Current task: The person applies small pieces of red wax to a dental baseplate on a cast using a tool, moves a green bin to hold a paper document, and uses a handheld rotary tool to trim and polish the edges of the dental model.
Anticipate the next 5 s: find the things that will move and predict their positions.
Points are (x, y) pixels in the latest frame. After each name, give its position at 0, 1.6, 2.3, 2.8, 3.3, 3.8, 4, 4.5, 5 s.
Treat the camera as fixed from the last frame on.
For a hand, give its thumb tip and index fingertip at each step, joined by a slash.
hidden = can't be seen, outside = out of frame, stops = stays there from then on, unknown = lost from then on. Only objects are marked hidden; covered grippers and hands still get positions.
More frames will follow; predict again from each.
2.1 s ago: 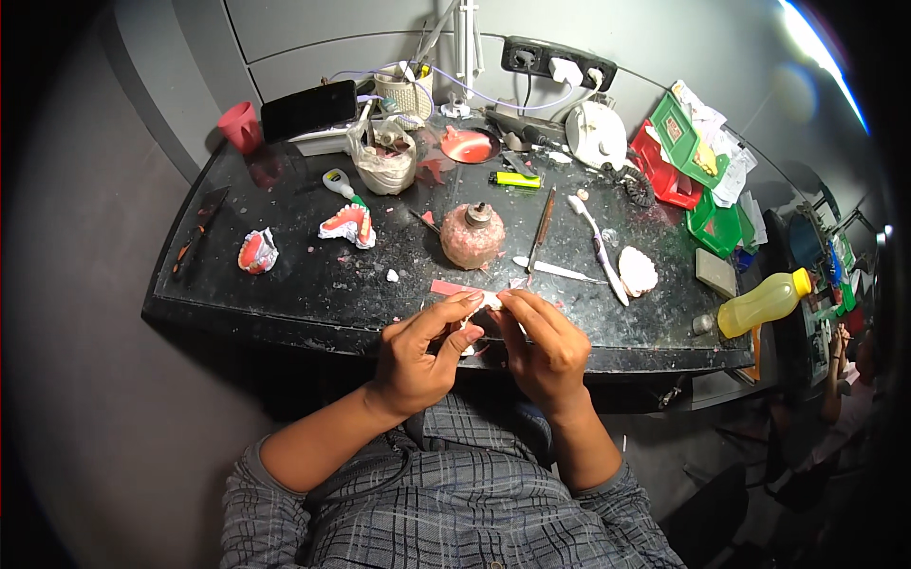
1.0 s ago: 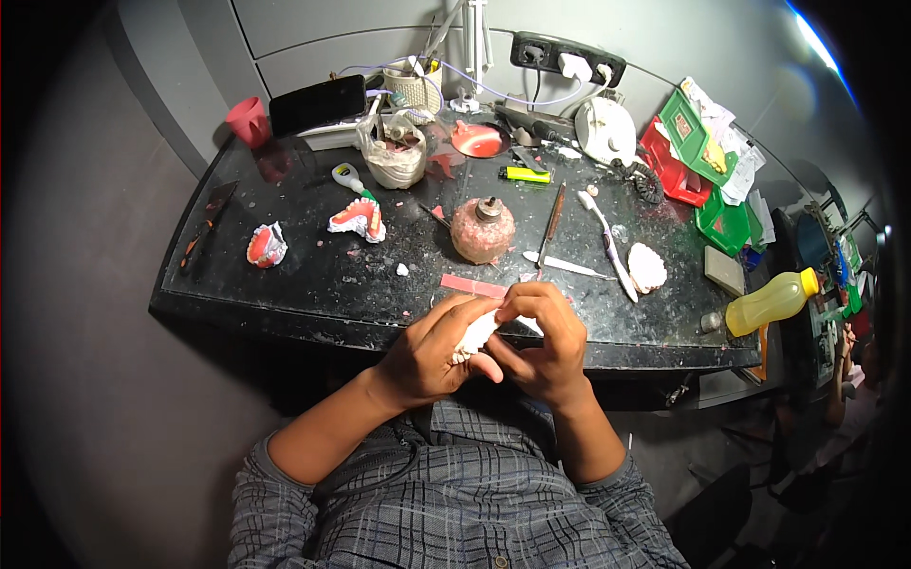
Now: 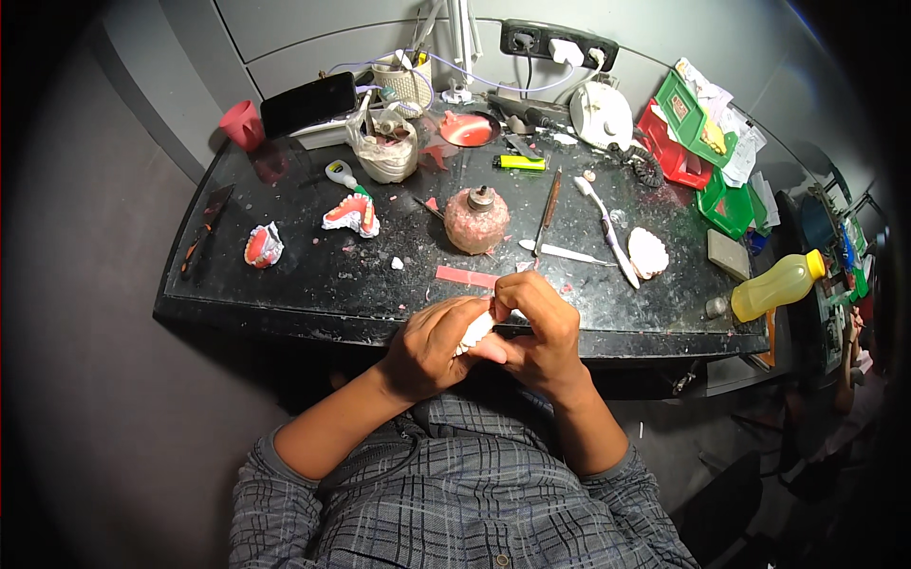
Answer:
white horseshoe-shaped dental cast: (475, 331) (443, 317) (439, 323) (439, 322) (432, 303) (426, 302) (425, 304) (424, 303) (417, 308)
small ivory dental bridge: hidden hidden hidden hidden hidden (534, 303) (537, 312) (543, 316) (581, 294)
left hand: (502, 348)/(481, 301) (447, 283)/(478, 278) (447, 281)/(481, 267) (447, 282)/(484, 270) (432, 269)/(470, 255) (421, 268)/(465, 257) (421, 269)/(464, 256) (420, 268)/(462, 256) (413, 271)/(455, 257)
right hand: (470, 337)/(504, 310) (469, 307)/(464, 284) (473, 309)/(463, 285) (476, 310)/(465, 286) (488, 288)/(487, 266) (561, 285)/(523, 282) (563, 293)/(522, 298) (567, 297)/(527, 304) (603, 295)/(580, 287)

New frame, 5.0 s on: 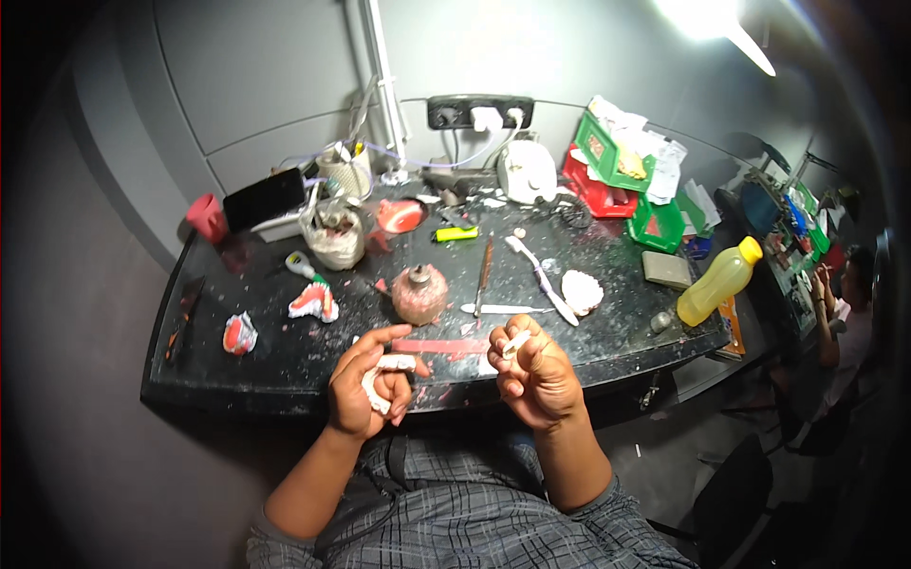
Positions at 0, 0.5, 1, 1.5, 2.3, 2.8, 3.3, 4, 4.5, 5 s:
white horseshoe-shaped dental cast: (380, 377) (375, 374) (378, 368) (369, 350) (408, 368) (630, 262) (644, 248) (662, 230) stops
small ivory dental bridge: (515, 343) (563, 331) (619, 318) (759, 361) (769, 394) (741, 427) (717, 451) (719, 446) (751, 408) (790, 361)
left hand: (371, 346)/(407, 328) (367, 344)/(403, 336) (368, 339)/(404, 336) (351, 321)/(382, 325) (396, 350)/(434, 343) (645, 245)/(643, 250) (651, 217)/(647, 206) (697, 201)/(689, 194) (643, 401)/(661, 375) (373, 373)/(379, 369)
right hand: (534, 339)/(514, 337) (557, 336)/(569, 316) (621, 323)/(630, 307) (761, 361)/(763, 358) (770, 397)/(772, 393) (756, 430)/(756, 429) (714, 450)/(716, 449) (718, 439)/(718, 438) (752, 409)/(753, 406) (788, 363)/(793, 357)

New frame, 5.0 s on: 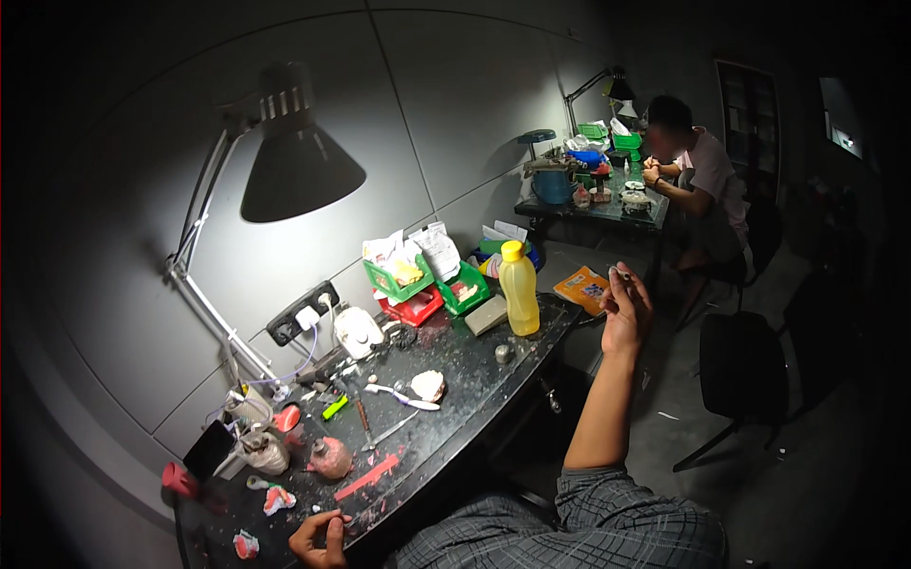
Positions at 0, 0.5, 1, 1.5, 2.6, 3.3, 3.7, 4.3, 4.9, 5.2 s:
small ivory dental bridge: (616, 272) (377, 461) (370, 495) (367, 498) (374, 502) (374, 500) (378, 503) (380, 508) (375, 505) (377, 497)
left hand: (332, 519)/(335, 515) (369, 508)/(364, 493) (364, 506)/(364, 498) (360, 507)/(361, 499) (371, 509)/(367, 505) (376, 512)/(371, 505) (381, 515)/(375, 507) (381, 512)/(374, 506) (376, 510)/(372, 504) (376, 503)/(373, 498)
right hand: (613, 275)/(619, 265) (380, 465)/(374, 453) (378, 498)/(371, 491) (379, 498)/(373, 494) (383, 501)/(376, 498) (383, 501)/(375, 498) (385, 503)/(377, 498) (387, 507)/(380, 505) (470, 447)/(463, 436) (582, 432)/(589, 404)

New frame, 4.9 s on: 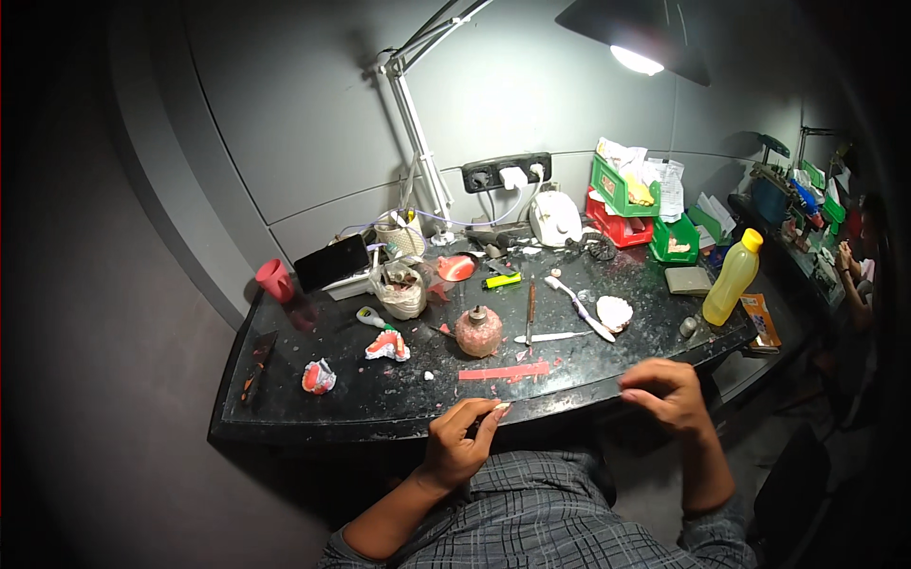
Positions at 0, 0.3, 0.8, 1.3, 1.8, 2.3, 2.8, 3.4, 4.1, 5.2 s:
small ivory dental bridge: (501, 407) (506, 399) (495, 400) (490, 394) (499, 396) (494, 395) (492, 395) (491, 397) (497, 396) (467, 396)
gray drawer: hidden hidden (741, 394) (745, 383) (758, 379) (765, 401) (768, 418) (768, 418) (768, 418) hidden
crumpled aluminum foil strip: hidden hidden hidden hidden hidden hidden hidden (777, 450) (757, 456) (567, 354)
left hand: (498, 412)/(498, 404) (502, 405)/(502, 398) (488, 405)/(487, 401) (484, 399)/(486, 393) (495, 402)/(494, 396) (487, 400)/(489, 396) (483, 398)/(485, 394) (486, 400)/(488, 396) (490, 399)/(492, 396) (459, 399)/(452, 392)
right hand: (626, 400)/(626, 385) (684, 444)/(703, 423) (696, 418)/(720, 407) (711, 406)/(729, 392) (714, 411)/(731, 396) (731, 443)/(744, 436) (757, 436)/(766, 434) (777, 462)/(775, 473) (762, 465)/(758, 455) (511, 246)/(526, 231)

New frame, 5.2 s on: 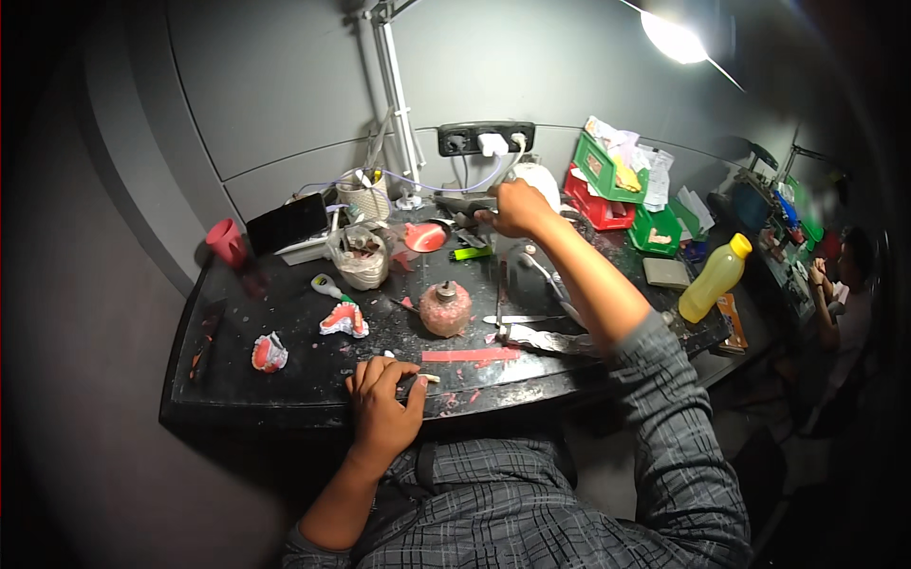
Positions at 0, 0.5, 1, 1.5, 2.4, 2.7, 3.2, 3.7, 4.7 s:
dark gray rotary handpiece: (473, 206) (516, 203) (617, 233) (659, 363) (611, 383) (600, 389) (583, 362) (576, 350) (586, 327)
left hand: (420, 381)/(413, 373) (441, 375)/(436, 363) (633, 244)/(628, 247) (632, 364)/(652, 339) (620, 371)/(592, 380) (611, 374)/(584, 381) (600, 354)/(582, 368) (591, 348)/(574, 359) (541, 351)/(535, 320)
right hand: (481, 217)/(498, 203) (541, 192)/(560, 197) (621, 294)/(624, 285) (650, 392)/(634, 362) (525, 259)/(536, 258) (533, 235)/(538, 236) (568, 254)/(567, 216) (603, 331)/(605, 311) (552, 328)/(566, 324)

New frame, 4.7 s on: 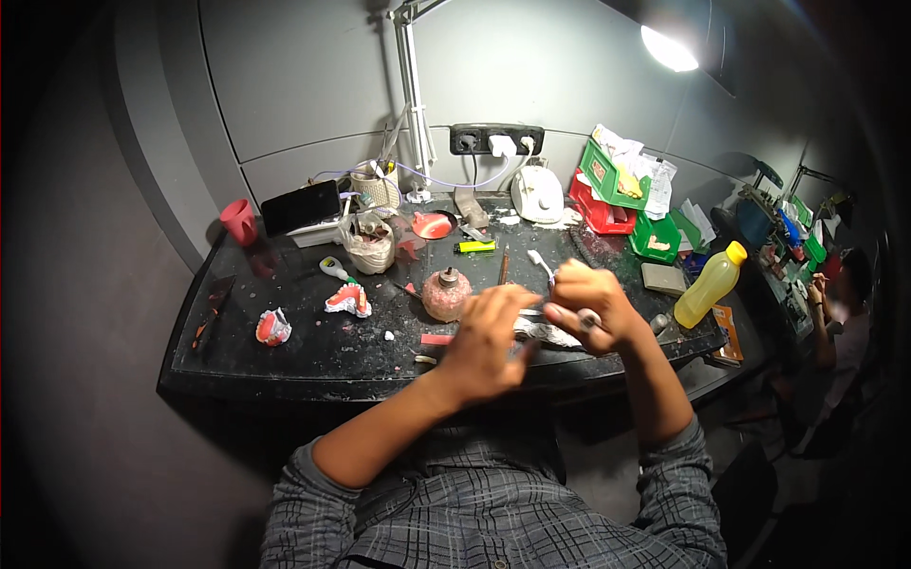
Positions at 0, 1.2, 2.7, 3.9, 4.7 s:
crumpled aluminum foil strip: (547, 334) (540, 320) (508, 367) (504, 374) (350, 338)
dark gray rotary handpiece: (581, 316) (544, 255) stops
left hand: (536, 340)/(533, 310) (473, 333)/(454, 300) (496, 389)/(486, 383) (492, 386)/(483, 383) (399, 340)/(390, 322)
right hand: (549, 317)/(562, 315) (546, 337)/(542, 306) (551, 356)/(548, 339) (531, 380)/(529, 359) (538, 351)/(533, 328)

